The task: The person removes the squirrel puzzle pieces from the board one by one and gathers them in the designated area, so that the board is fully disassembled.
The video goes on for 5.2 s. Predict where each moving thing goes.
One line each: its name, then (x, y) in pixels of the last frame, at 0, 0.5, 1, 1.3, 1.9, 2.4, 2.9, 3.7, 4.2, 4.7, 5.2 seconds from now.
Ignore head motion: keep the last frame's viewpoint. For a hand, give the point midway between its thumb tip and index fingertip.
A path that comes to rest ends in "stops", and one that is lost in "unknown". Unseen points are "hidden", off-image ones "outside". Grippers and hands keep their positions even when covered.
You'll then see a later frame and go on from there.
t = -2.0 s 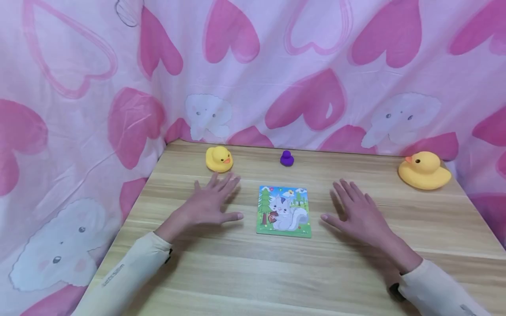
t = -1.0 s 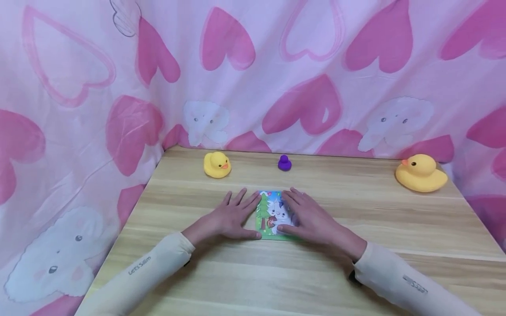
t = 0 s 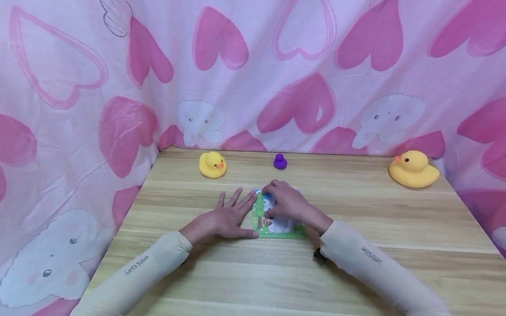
puzzle piece with green treetop: (264, 198) (264, 199) (264, 198) (265, 199) (265, 198) (265, 197) (278, 193) (311, 198) (311, 200) (311, 199) hidden
right hand: (263, 206) (265, 204) (264, 203) (264, 202) (266, 200) (266, 200) (280, 194) (313, 200) (313, 200) (313, 196) (287, 197)

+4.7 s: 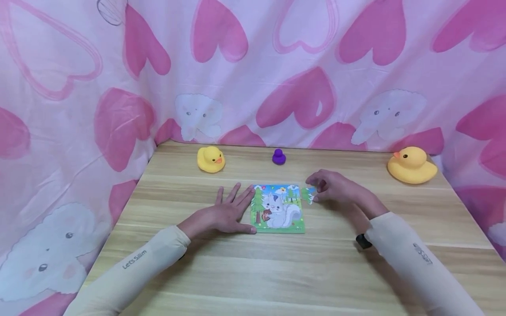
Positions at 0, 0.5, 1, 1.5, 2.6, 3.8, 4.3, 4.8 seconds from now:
puzzle piece with blue sky and squirrel ears: (277, 193) (277, 193) (277, 193) (277, 193) (275, 192) (276, 193) (281, 191) (311, 189)
right hand: (312, 192) (286, 193) (278, 197) (276, 197) (276, 196) (277, 197) (281, 194) (315, 193)

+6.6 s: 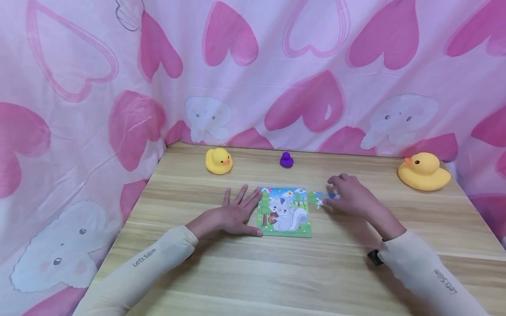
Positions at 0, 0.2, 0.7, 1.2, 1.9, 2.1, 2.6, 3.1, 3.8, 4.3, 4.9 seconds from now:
puzzle piece with sun and small trees: (300, 197) (300, 197) (300, 197) (300, 197) (297, 197) (296, 197) (296, 199) (297, 199) (334, 200) (353, 202) (354, 201)
right hand: (326, 194) (314, 193) (297, 201) (297, 203) (294, 201) (294, 201) (297, 201) (298, 199) (336, 201) (356, 203) (356, 201)

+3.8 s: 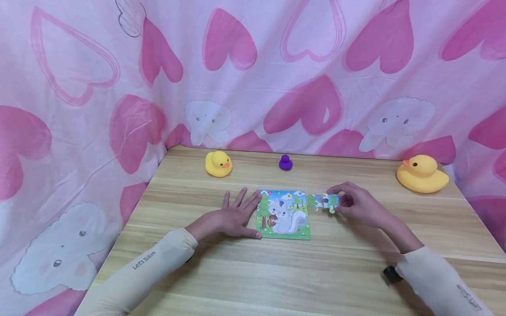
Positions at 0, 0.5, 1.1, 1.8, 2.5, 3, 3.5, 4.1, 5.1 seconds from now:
puzzle piece with sun and small trees: (332, 202) (351, 204) stops
right hand: (335, 203) (355, 205) (355, 204) (344, 196) (292, 203) (273, 212) (263, 216) stops

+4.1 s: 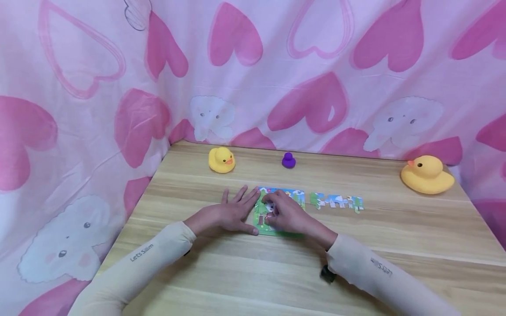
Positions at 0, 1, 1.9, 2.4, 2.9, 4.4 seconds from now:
puzzle piece with tree and squirrel cheek: (266, 210) (269, 206) (313, 212) (321, 218) (320, 218) hidden
right hand: (265, 212) (265, 211) (311, 216) (320, 221) (319, 220) (289, 217)

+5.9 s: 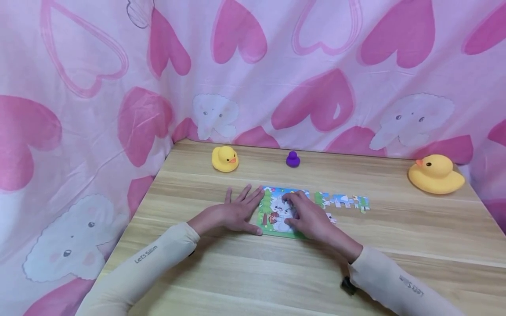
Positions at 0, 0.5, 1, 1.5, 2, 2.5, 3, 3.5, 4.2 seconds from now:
puzzle piece with white squirrel body: (286, 211) (286, 210) (287, 208) (297, 207) (328, 213) (345, 219) stops
right hand: (284, 210) (286, 208) (286, 207) (301, 204) (332, 210) (348, 217) (348, 218) (348, 217) (305, 214)

